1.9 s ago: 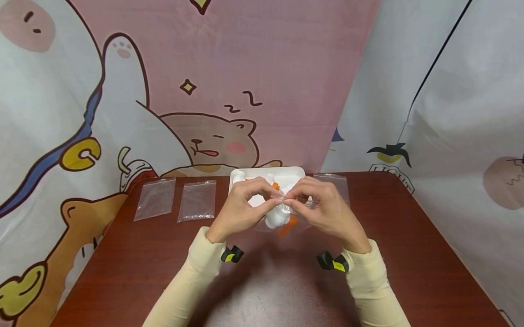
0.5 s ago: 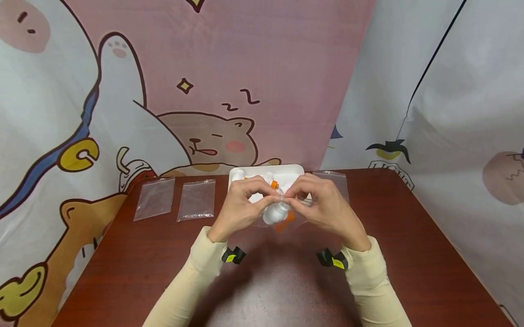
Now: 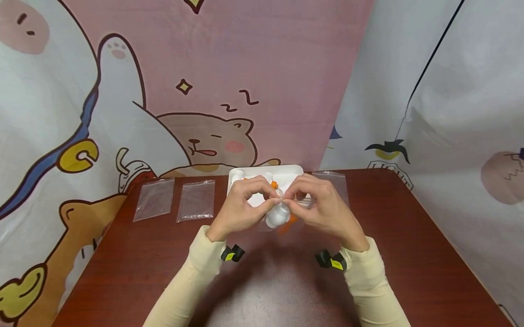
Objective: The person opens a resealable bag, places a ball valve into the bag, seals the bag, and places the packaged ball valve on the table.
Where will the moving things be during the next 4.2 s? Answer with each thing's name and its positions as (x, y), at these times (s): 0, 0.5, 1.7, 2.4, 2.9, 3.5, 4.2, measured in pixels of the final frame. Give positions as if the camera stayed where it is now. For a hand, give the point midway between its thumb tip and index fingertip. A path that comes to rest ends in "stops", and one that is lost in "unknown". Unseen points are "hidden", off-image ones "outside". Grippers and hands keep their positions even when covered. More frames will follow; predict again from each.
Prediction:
left hand: (286, 202) (283, 200) (285, 199) (284, 200) (286, 203) (282, 201) (275, 201)

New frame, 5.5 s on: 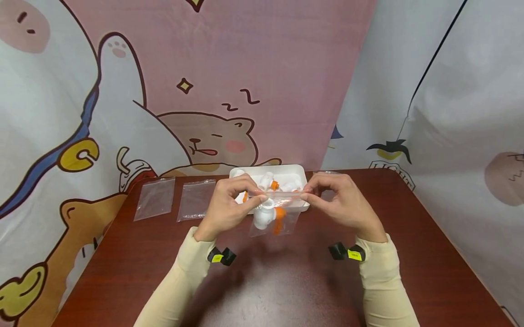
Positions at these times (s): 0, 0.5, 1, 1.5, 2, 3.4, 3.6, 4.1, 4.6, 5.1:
clear resealable bag containing a white and orange ball valve: (274, 215) (284, 213) (276, 205) (274, 215) (278, 221) (266, 211) (264, 209) (263, 211) (267, 211) (273, 222)
left hand: (270, 200) (270, 198) (268, 191) (278, 199) (282, 205) (260, 189) stops
right hand: (309, 198) (313, 195) (311, 194) (286, 205) (287, 211) (304, 202) (305, 201) (306, 201) (290, 198) (286, 201)

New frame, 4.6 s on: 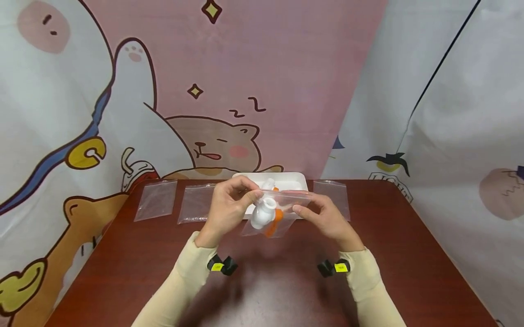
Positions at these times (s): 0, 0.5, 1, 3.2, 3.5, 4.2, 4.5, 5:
clear resealable bag containing a white and orange ball valve: (273, 213) (276, 225) (287, 227) (382, 273) (378, 274) (367, 277) stops
left hand: (266, 194) (264, 195) (264, 195) (249, 214) stops
right hand: (294, 203) (290, 206) (308, 202) (393, 255) unknown

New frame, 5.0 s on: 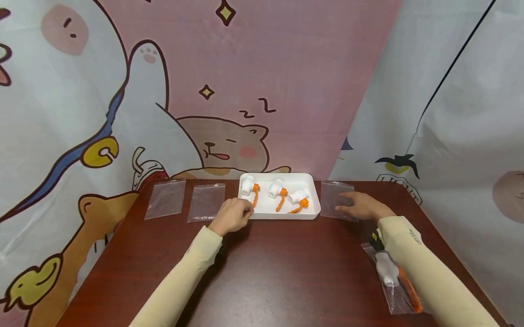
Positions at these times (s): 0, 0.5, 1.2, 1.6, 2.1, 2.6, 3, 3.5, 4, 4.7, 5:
empty clear resealable bag: (338, 201) (338, 200) (338, 208) (341, 211) (341, 211) (341, 212) (339, 211) (341, 212) (337, 213) (343, 207) (347, 203)
right hand: (344, 202) (333, 205) (334, 216) (339, 212) (356, 188) (357, 191) (352, 198) (355, 198) (356, 199) (367, 187) (372, 182)

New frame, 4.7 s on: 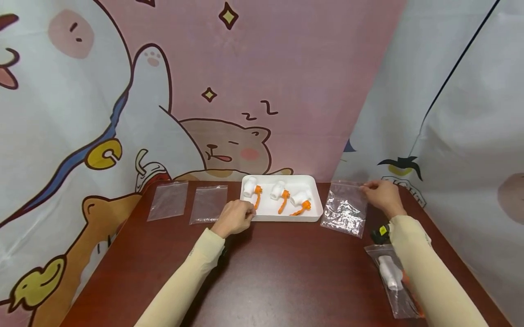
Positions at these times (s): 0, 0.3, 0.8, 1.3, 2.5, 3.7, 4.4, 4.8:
empty clear resealable bag: (346, 209) (350, 205) (351, 197) (342, 192) (302, 223) (285, 237) (277, 232) (276, 238)
left hand: (259, 217) (259, 217) (258, 218) (258, 218) (278, 204) (282, 231) (286, 233) (287, 236)
right hand: (370, 189) (374, 184) (375, 178) (368, 173) (317, 205) (298, 210) (285, 229) (285, 233)

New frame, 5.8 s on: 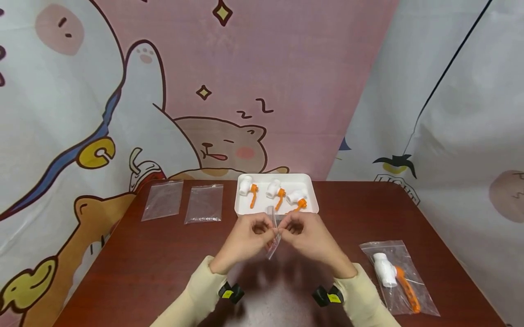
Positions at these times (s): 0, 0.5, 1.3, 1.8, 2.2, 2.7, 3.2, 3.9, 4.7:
empty clear resealable bag: (273, 234) (274, 231) (277, 236) (277, 239) (278, 233) (278, 236) (288, 244) (297, 240) (308, 239)
left hand: (282, 234) (268, 232) (268, 241) (273, 239) (262, 238) (263, 239) (267, 232) (255, 219) (250, 200)
right hand: (285, 232) (298, 231) (297, 229) (285, 235) (299, 230) (295, 227) (300, 222) (310, 213) (320, 211)

